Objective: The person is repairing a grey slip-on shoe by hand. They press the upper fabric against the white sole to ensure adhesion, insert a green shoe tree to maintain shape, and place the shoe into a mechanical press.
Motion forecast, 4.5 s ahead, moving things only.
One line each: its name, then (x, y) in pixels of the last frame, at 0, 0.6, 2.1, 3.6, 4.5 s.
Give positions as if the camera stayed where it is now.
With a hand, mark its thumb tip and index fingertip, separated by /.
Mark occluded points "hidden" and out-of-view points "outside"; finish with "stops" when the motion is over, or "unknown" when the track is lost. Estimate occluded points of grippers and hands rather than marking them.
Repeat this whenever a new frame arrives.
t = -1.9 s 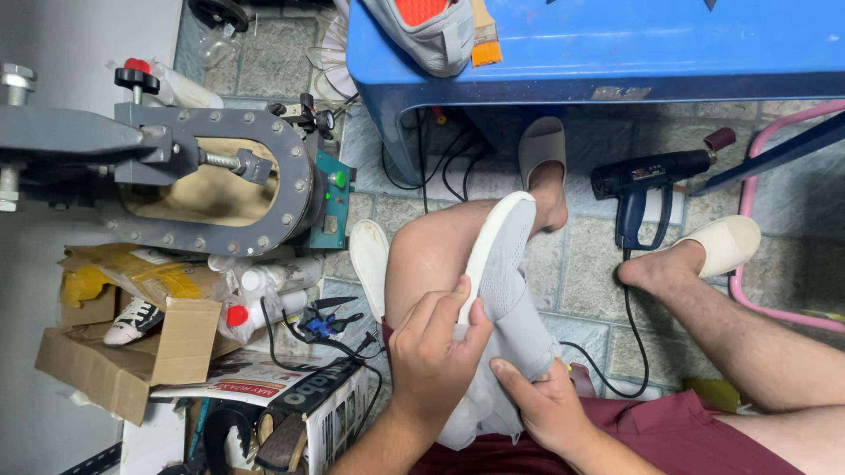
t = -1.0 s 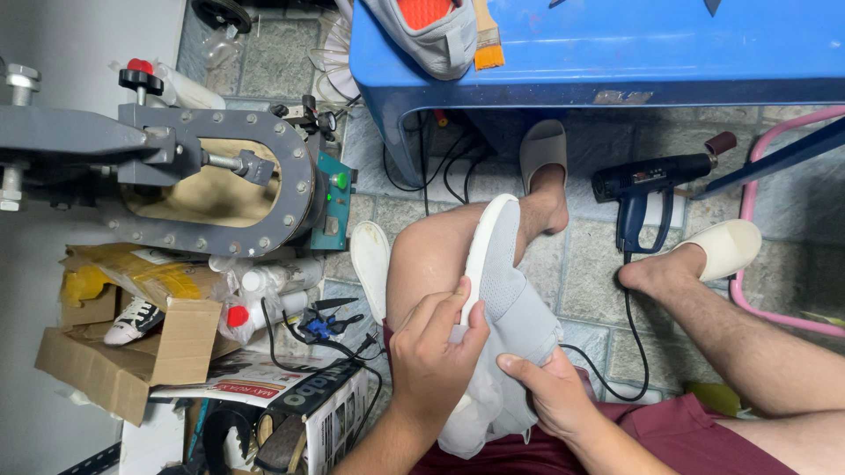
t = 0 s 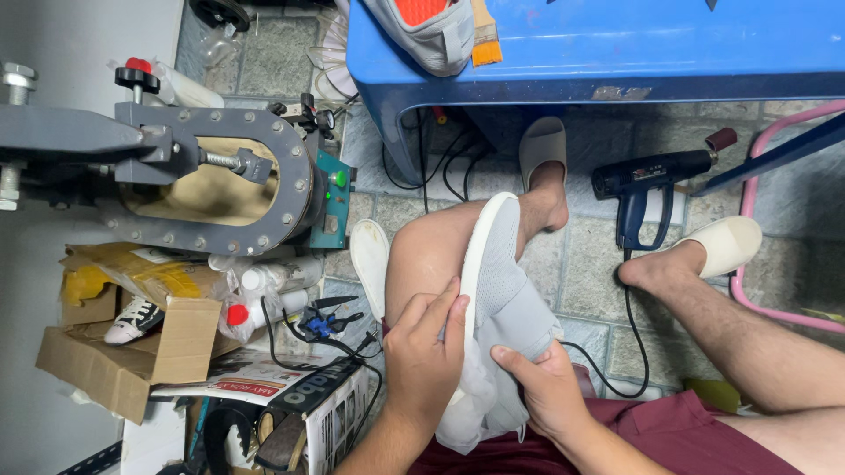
grey slip-on shoe with white sole: (504, 297) (501, 298) (490, 297) (468, 244) (478, 253)
translucent white plastic sheet: (473, 412) (470, 411) (465, 412) (434, 349) (432, 359)
left hand: (459, 301)/(457, 280) (454, 301)/(455, 286) (455, 329)/(449, 303) (441, 352)/(438, 356) (413, 346)/(421, 283)
right hand: (498, 352)/(496, 313) (494, 349)/(492, 317) (489, 351)/(484, 326) (462, 295)/(453, 282) (461, 304)/(451, 288)

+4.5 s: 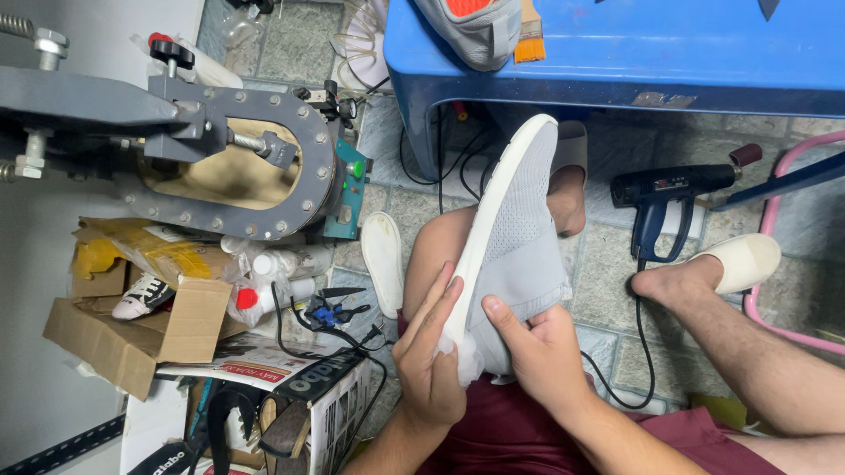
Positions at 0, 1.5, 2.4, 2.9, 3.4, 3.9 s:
grey slip-on shoe with white sole: (512, 253) (504, 253) (504, 247) (488, 245) (481, 228) (478, 237)
left hand: (441, 343)/(453, 280) (454, 346)/(455, 286) (462, 320)/(452, 291) (448, 268)/(448, 239) (467, 336)/(428, 277) (428, 332)/(423, 329)
right hand: (490, 304)/(478, 287) (491, 303)/(477, 282) (486, 311)/(477, 289) (486, 321)/(475, 289) (485, 308)/(481, 295) (472, 327)/(486, 329)

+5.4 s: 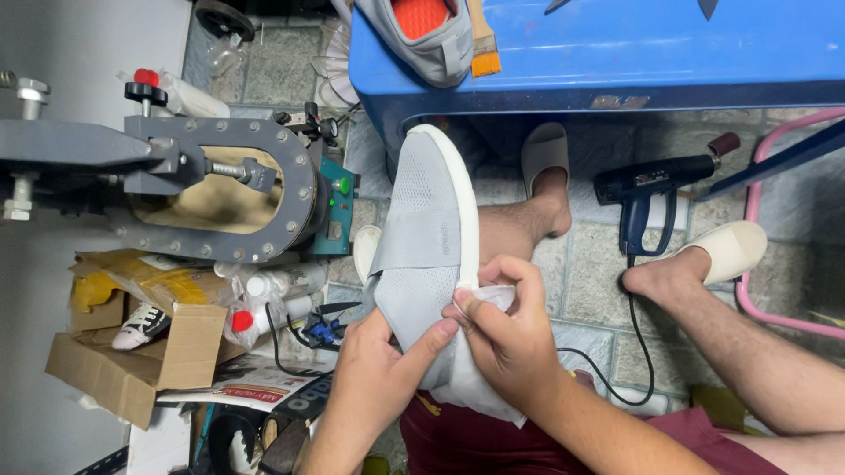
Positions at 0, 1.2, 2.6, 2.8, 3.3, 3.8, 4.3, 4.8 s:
grey slip-on shoe with white sole: (426, 248) (419, 257) (423, 259) (425, 259) (425, 259) (426, 265) (420, 271) (414, 271)
translucent white plastic sheet: (473, 376) (475, 388) (480, 386) (478, 385) (479, 387) (478, 398) (483, 405) (486, 404)
left hand: (442, 337)/(430, 313) (447, 299)/(438, 283) (459, 310)/(448, 290) (465, 308)/(455, 292) (462, 310)/(456, 296) (459, 346)/(456, 299) (464, 343)/(450, 306) (467, 338)/(450, 314)
right hand: (455, 309)/(458, 292) (462, 330)/(480, 332) (473, 309)/(480, 259) (478, 308)/(482, 260) (471, 321)/(472, 263) (475, 359)/(465, 263) stops

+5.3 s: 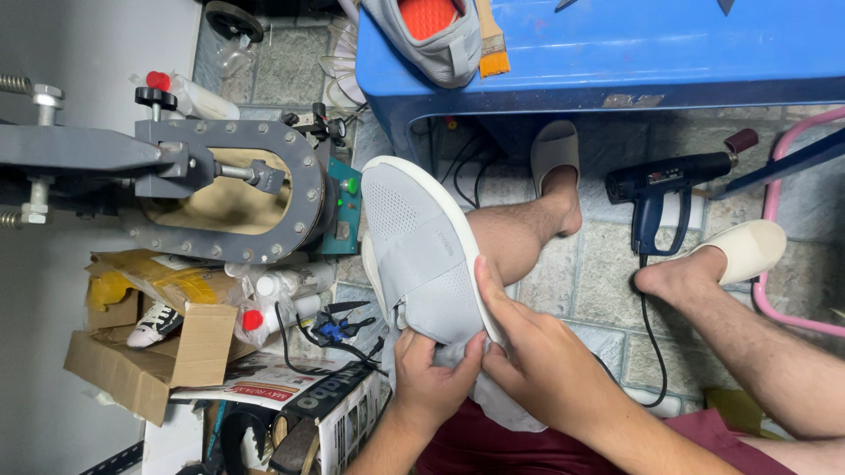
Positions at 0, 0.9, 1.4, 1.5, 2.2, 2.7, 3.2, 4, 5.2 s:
grey slip-on shoe with white sole: (425, 270) (426, 276) (428, 268) (428, 268) (425, 262) (422, 258) (423, 260) (414, 268) (407, 269)
translucent white plastic sheet: (498, 406) (503, 414) (494, 392) (492, 390) (481, 415) (485, 414) (493, 406) (491, 413) (490, 403)
left hand: (482, 336)/(465, 318) (476, 360)/(467, 330) (471, 353)/(461, 321) (469, 345)/(459, 318) (460, 320)/(454, 306) (462, 311)/(453, 307) (460, 311)/(453, 303) (486, 348)/(460, 324) (477, 333)/(466, 321)
right hand: (488, 353)/(482, 255) (493, 366)/(482, 257) (483, 365)/(499, 305) (492, 371)/(503, 330) (504, 422)/(499, 381) (505, 390)/(499, 381) (503, 382)/(514, 352) (493, 349)/(500, 296) (484, 326)/(485, 294)

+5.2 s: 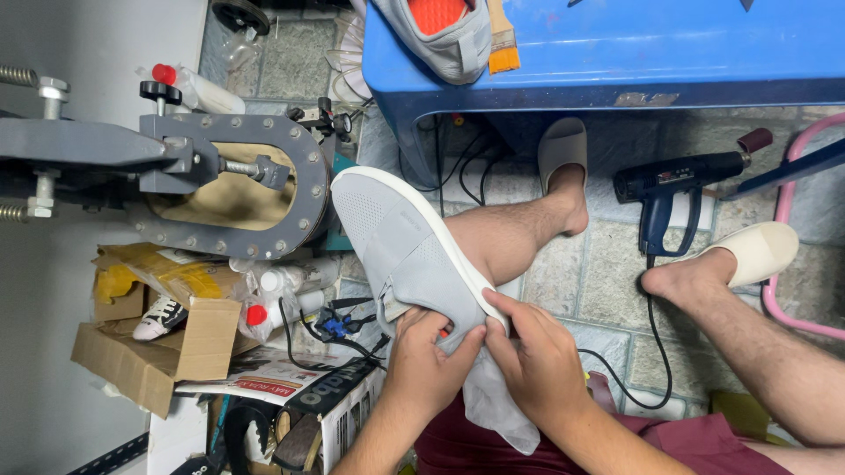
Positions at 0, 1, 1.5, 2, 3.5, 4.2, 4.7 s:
grey slip-on shoe with white sole: (411, 267) (409, 263) (408, 265) (411, 265) (484, 251) (509, 267) (503, 272)
translucent white plastic sheet: (494, 404) (490, 409) (494, 410) (495, 411) (457, 416) (474, 420) (466, 427)
left hand: (481, 333)/(470, 320) (480, 333)/(468, 320) (475, 355)/(454, 340) (476, 354)/(454, 342) (444, 361)/(447, 335) (484, 372)/(477, 358) (446, 389)/(447, 390)
right hand: (488, 326)/(490, 293) (487, 345)/(484, 297) (489, 353)/(485, 294) (489, 356)/(484, 294) (477, 321)/(463, 309) (487, 313)/(472, 308) (485, 316)/(474, 304)

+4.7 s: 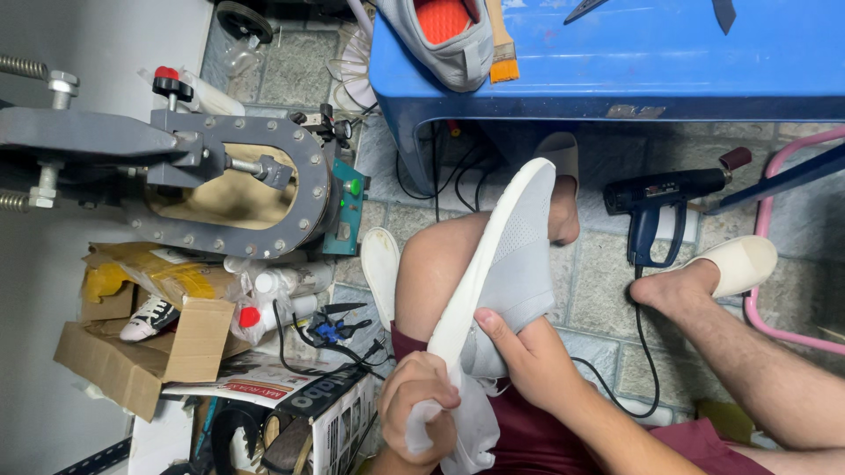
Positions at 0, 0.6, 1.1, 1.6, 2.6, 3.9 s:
grey slip-on shoe with white sole: (502, 274) (518, 279) (520, 280) (518, 283) (519, 281) (495, 266)
left hand: (446, 385)/(447, 388) (467, 362)/(443, 309) (465, 364)/(449, 315) (463, 378)/(453, 321) (460, 400)/(465, 324) (450, 391)/(435, 366)
right hand: (484, 316)/(472, 306) (490, 336)/(481, 322) (487, 345)/(484, 325) (483, 348)/(475, 330) (485, 346)/(480, 316) (473, 322)/(470, 306)

